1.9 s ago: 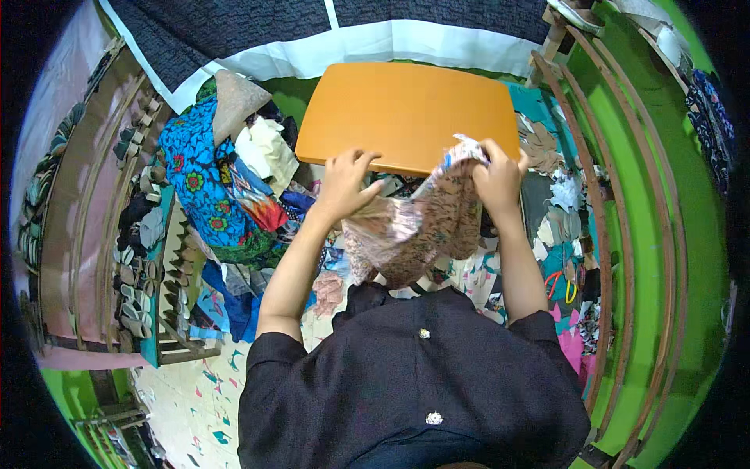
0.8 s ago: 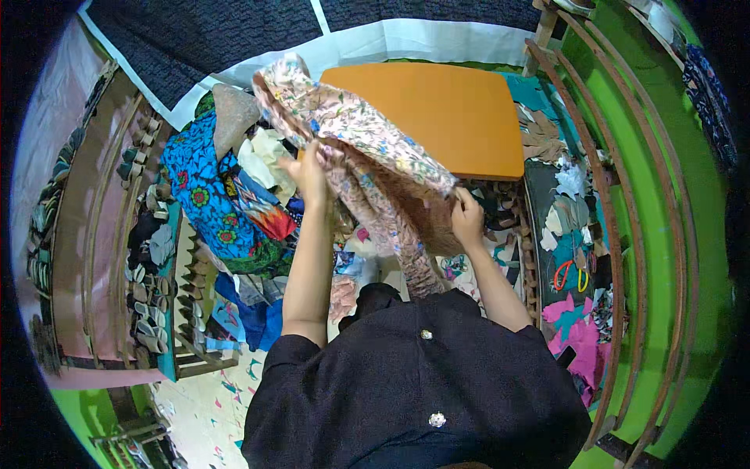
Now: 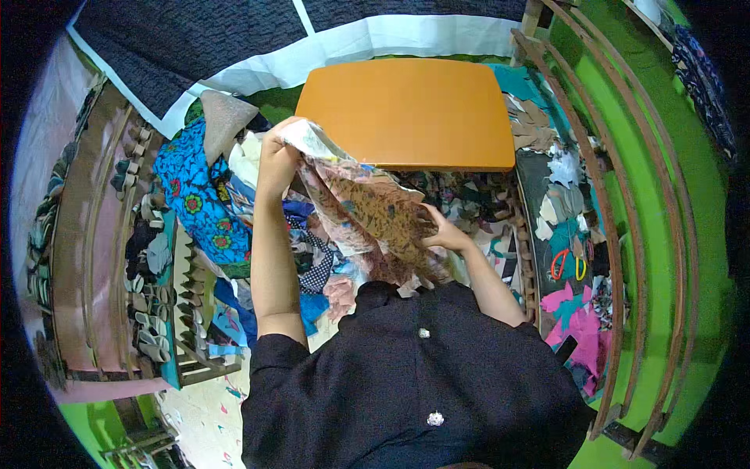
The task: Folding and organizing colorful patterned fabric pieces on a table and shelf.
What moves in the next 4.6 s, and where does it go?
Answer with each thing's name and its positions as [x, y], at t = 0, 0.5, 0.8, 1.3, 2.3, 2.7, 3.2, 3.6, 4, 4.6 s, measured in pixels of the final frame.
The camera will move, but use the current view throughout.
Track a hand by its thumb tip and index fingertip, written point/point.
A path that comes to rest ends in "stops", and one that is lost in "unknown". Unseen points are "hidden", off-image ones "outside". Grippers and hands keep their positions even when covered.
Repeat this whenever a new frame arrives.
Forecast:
pink floral fabric with white border: [369, 211] [317, 212] [373, 232] [375, 230] [330, 181] [398, 142] [400, 159] [392, 170] [376, 136] [361, 88]
left hand: [302, 139]/[314, 134] [240, 175]/[243, 167] [352, 199]/[342, 153] [300, 199]/[322, 182] [233, 103]/[236, 91] [210, 110]/[215, 95] [195, 137]/[197, 123] [201, 171]/[208, 155] [202, 138]/[201, 123] [362, 50]/[361, 41]
right hand: [420, 241]/[418, 206] [408, 204]/[402, 201] [387, 195]/[384, 190] [440, 204]/[433, 198] [442, 177]/[436, 167] [568, 70]/[557, 58] [591, 96]/[581, 83] [599, 108]/[594, 95] [603, 69]/[603, 59] [370, 35]/[365, 28]

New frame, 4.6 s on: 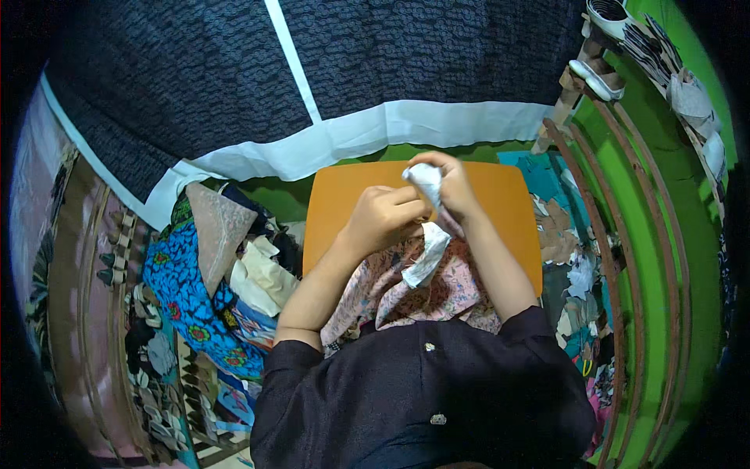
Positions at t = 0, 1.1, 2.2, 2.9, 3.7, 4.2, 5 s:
pink floral fabric with white border: [416, 279] [404, 250] [395, 245] [401, 262] [387, 320] [387, 317] [343, 326]
left hand: [418, 223]/[421, 216] [358, 234]/[373, 225] [382, 175]/[381, 173] [333, 163]/[331, 161] [350, 258]/[347, 255] [316, 271]/[313, 259] [273, 286]/[272, 273]
right hand: [419, 177]/[413, 164] [437, 173]/[434, 163] [430, 206]/[438, 200] [488, 234]/[494, 225] [379, 309]/[375, 299] [416, 313]/[407, 307] [398, 343]/[387, 333]

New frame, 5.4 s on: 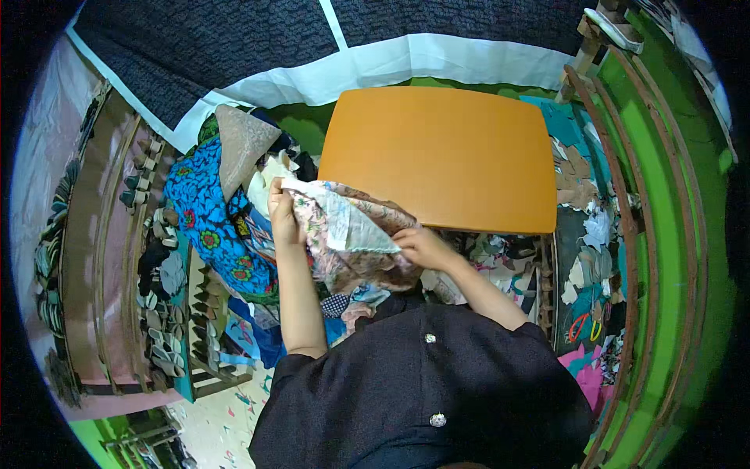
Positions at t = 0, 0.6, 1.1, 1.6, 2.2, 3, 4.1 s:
pink floral fabric with white border: [352, 237] [387, 249] [407, 283] [422, 248] [409, 220] [446, 225] [418, 163]
left hand: [289, 185]/[289, 179] [297, 196]/[295, 192] [340, 256]/[340, 253] [316, 245]/[309, 245] [300, 187]/[296, 190] [335, 233]/[340, 214] [352, 125]/[350, 124]
right hand: [403, 250]/[394, 245] [469, 269]/[466, 272] [460, 298]/[460, 281] [506, 230]/[509, 226] [516, 235]/[508, 230] [527, 213]/[551, 184] [487, 104]/[498, 99]

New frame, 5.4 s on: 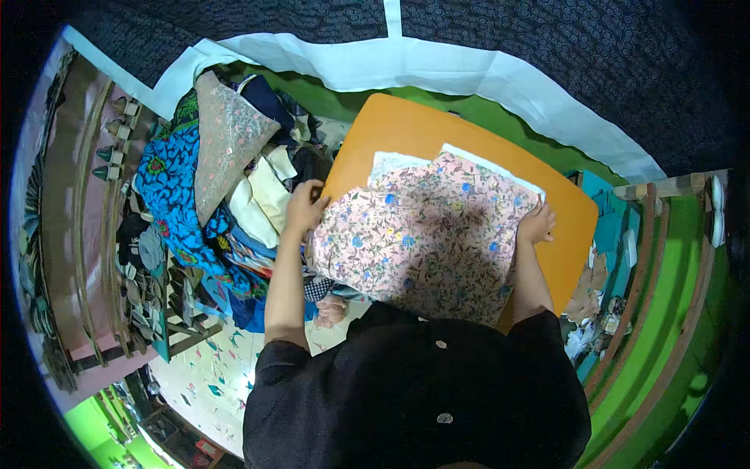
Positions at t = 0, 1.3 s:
pink floral fabric with white border: [422, 237] [448, 234]
left hand: [330, 199]/[324, 191] [396, 170]/[378, 166]

